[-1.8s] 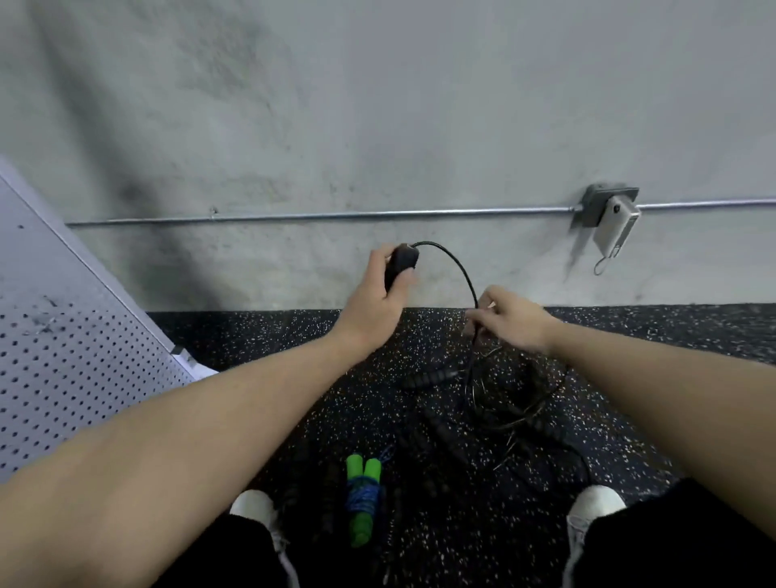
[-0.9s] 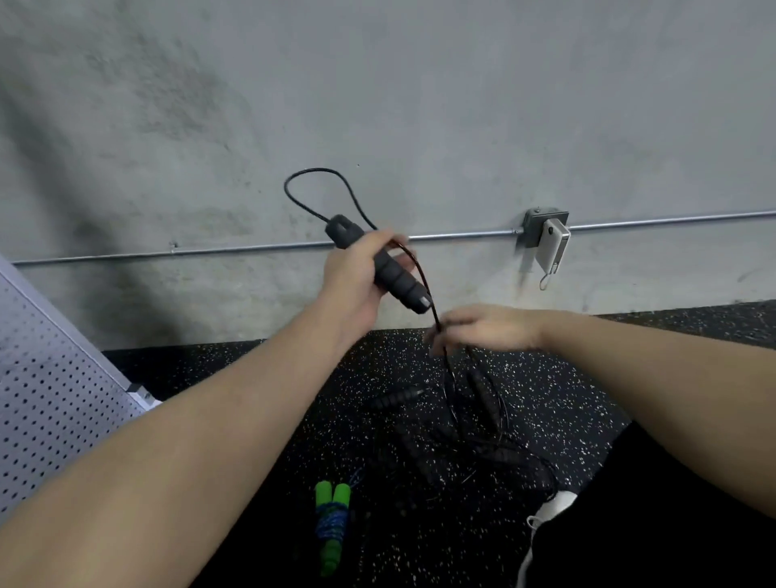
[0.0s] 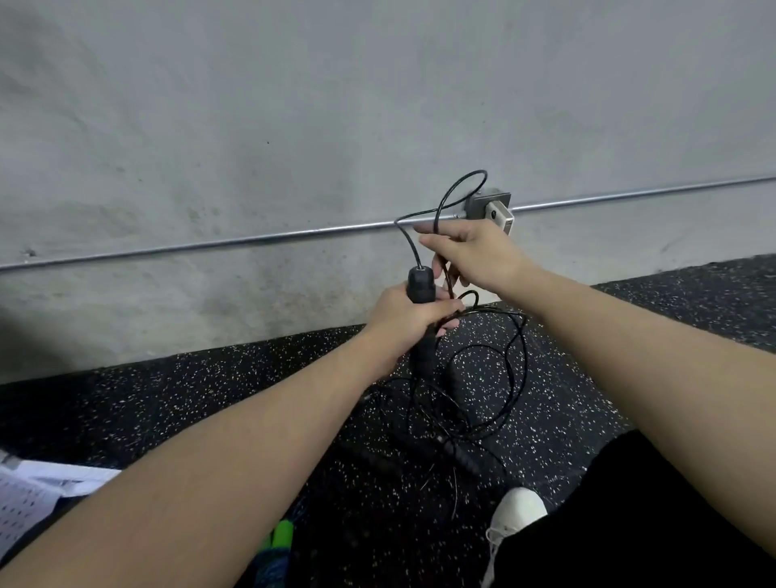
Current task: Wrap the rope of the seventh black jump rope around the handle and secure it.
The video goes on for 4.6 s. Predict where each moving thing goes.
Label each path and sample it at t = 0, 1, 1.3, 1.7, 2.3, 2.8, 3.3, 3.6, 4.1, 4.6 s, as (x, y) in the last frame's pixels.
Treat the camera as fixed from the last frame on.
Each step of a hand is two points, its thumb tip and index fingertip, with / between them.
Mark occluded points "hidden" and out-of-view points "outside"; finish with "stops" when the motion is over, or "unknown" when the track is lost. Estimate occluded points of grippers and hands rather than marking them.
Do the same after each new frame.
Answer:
black jump rope with foam handles: (423, 325) (436, 291) (426, 287) (426, 271) (412, 292) (430, 296) (441, 313) (449, 315) (527, 257) (521, 313)
left hand: (457, 305)/(448, 300) (456, 257)/(451, 254) (443, 254)/(434, 252) (440, 236)/(436, 228) (447, 261)/(439, 252) (413, 304)/(434, 293) (451, 253)/(471, 268) (451, 276)/(478, 277) (416, 303)/(417, 315) (403, 272)/(412, 260)
right hand: (422, 235)/(411, 229) (511, 238)/(505, 230) (501, 269)/(495, 268) (500, 248)/(492, 246) (504, 244)/(494, 245) (492, 255)/(487, 256) (463, 277)/(457, 281) (451, 271)/(457, 289) (537, 203)/(531, 208) (466, 281)/(471, 246)

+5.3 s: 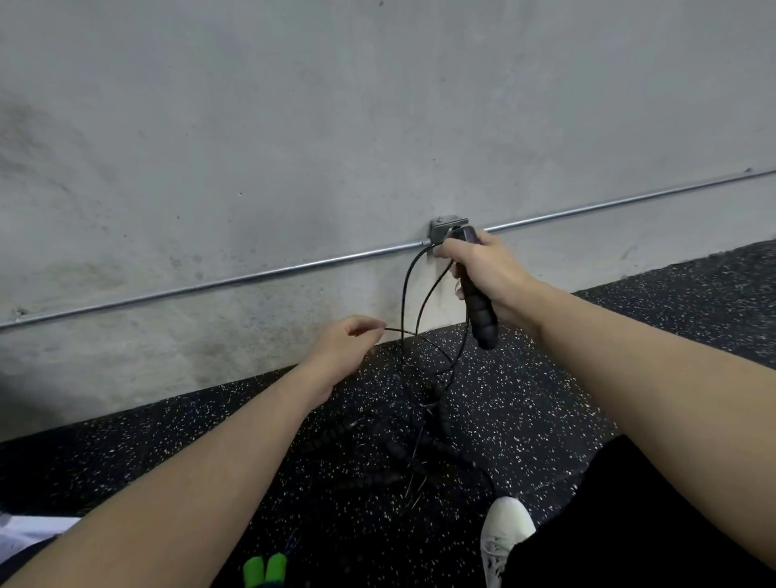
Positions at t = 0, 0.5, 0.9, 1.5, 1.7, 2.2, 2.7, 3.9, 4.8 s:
black jump rope with foam handles: (478, 297) (489, 279) (485, 324) (454, 279) (457, 265) (530, 286) (473, 314) (479, 333) (429, 324)
left hand: (383, 326)/(389, 318) (403, 311)/(418, 321) (389, 291)/(393, 253) (376, 320)/(382, 316) (417, 348)/(423, 343) (380, 304)/(383, 297) (404, 320)/(398, 313) (388, 349)/(406, 300) (388, 297)/(373, 302)
right hand: (434, 250)/(444, 247) (450, 218)/(466, 233) (422, 294)/(428, 284) (412, 233)/(420, 241) (431, 204)/(435, 215) (477, 249)/(489, 253) (463, 323)/(473, 314) (424, 339)/(429, 340) (376, 298)/(376, 233)

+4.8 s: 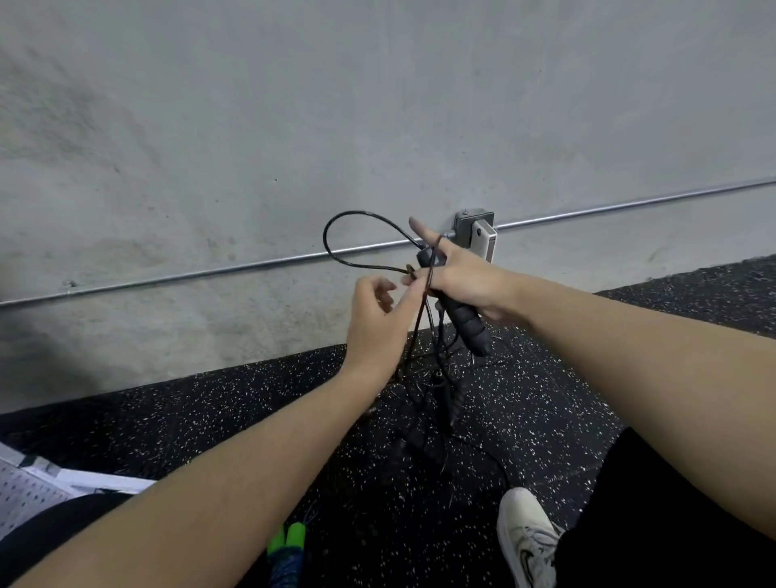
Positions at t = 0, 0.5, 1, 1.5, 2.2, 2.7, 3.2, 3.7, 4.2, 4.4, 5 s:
black jump rope with foam handles: (457, 308) (449, 336) (432, 348) (328, 294) (303, 275) (323, 245) (305, 335) (374, 349) (353, 301) (338, 289) (298, 283)
left hand: (421, 279)/(405, 285) (419, 276)/(429, 286) (413, 287)/(405, 283) (280, 274)/(275, 272) (259, 239)/(274, 244) (288, 205)/(299, 213) (345, 285)/(342, 273) (414, 314)/(405, 301) (352, 245)/(338, 238) (322, 226)/(314, 228) (281, 221)/(268, 225)
right hand: (407, 281)/(408, 220) (399, 328)/(413, 255) (396, 340)/(414, 250) (414, 287)/(387, 271) (461, 292)/(463, 303) (376, 362)/(365, 342) (401, 261)/(392, 269) (394, 217)/(396, 214) (408, 343)/(409, 324) (392, 313)/(411, 332) (398, 298)/(398, 294)

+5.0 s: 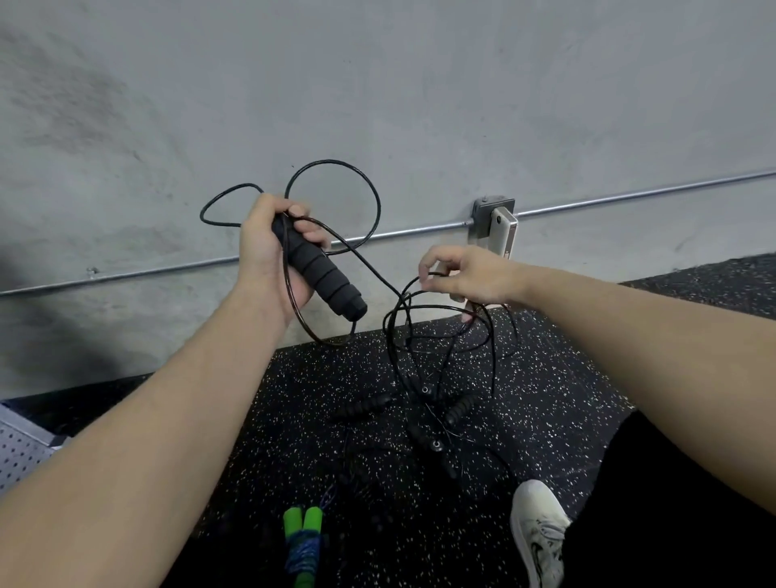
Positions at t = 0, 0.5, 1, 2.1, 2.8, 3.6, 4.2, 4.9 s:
black jump rope with foam handles: (319, 269) (334, 259) (365, 333) (365, 333) (363, 318) (373, 347) (362, 365) (349, 323)
left hand: (302, 206)/(289, 209) (311, 196)/(303, 199) (398, 294)/(402, 280) (390, 273)/(383, 271) (379, 260)/(379, 257) (418, 299)/(420, 292) (420, 313)/(412, 314) (354, 258)/(350, 261)
right hand: (419, 286)/(419, 282) (385, 303)/(384, 301) (410, 223)/(417, 233) (418, 294)/(421, 287) (416, 288)/(409, 288) (412, 308)/(406, 315) (412, 266)/(420, 258) (420, 244)/(406, 250)

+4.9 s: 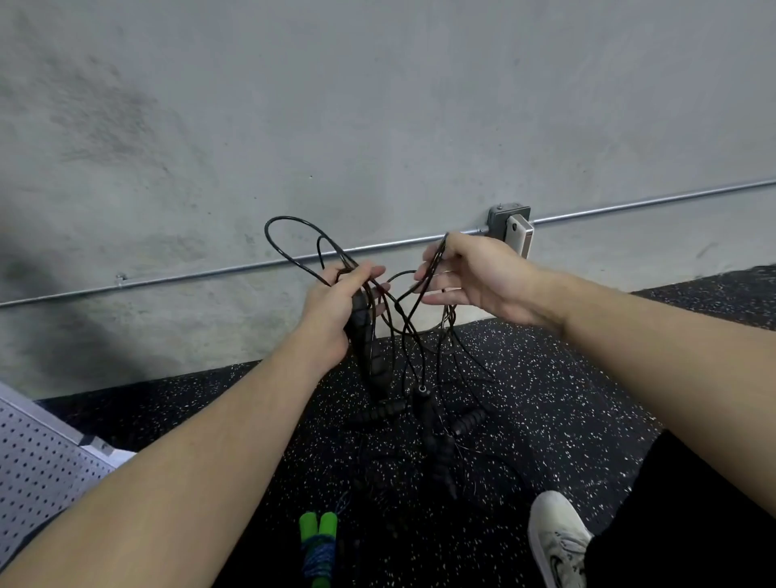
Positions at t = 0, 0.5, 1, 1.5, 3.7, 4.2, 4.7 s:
black jump rope with foam handles: (367, 330) (370, 326) (380, 336) (378, 338) (398, 381) (408, 332) (433, 310)
left hand: (372, 266)/(368, 269) (392, 257)/(386, 264) (408, 278)/(398, 280) (392, 266)/(387, 270) unknown
right hand: (438, 253)/(423, 258) (432, 248)/(434, 269) (420, 255)/(420, 279) (441, 238)/(440, 269) (372, 318)/(388, 306) (389, 303)/(395, 283) (415, 258)/(412, 263)

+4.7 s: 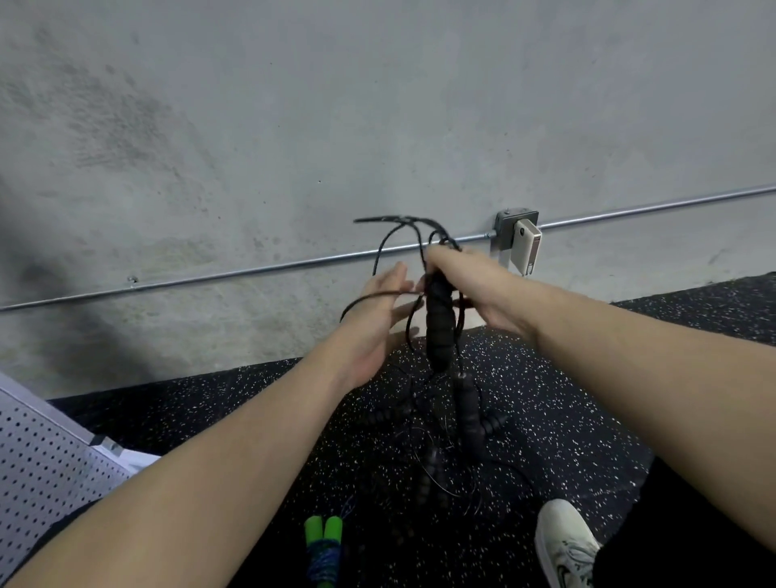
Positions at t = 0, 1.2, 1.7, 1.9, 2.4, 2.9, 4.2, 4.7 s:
black jump rope with foam handles: (440, 315) (543, 247) (547, 224) (547, 218) (565, 229) (511, 320) (533, 244) (537, 304)
left hand: (410, 268)/(418, 276) (383, 363)/(392, 352) (366, 315)/(373, 317) (403, 354)/(405, 338) (423, 318)/(431, 322) (408, 228)/(419, 227) (478, 372)/(485, 358) (420, 272)/(429, 281)
right hand: (422, 264)/(420, 269) (528, 202)/(533, 212) (540, 165)/(530, 181) (544, 156)/(537, 170) (543, 167)/(545, 183) (454, 308)/(461, 299) (512, 180)/(522, 176) (481, 285)/(491, 269)

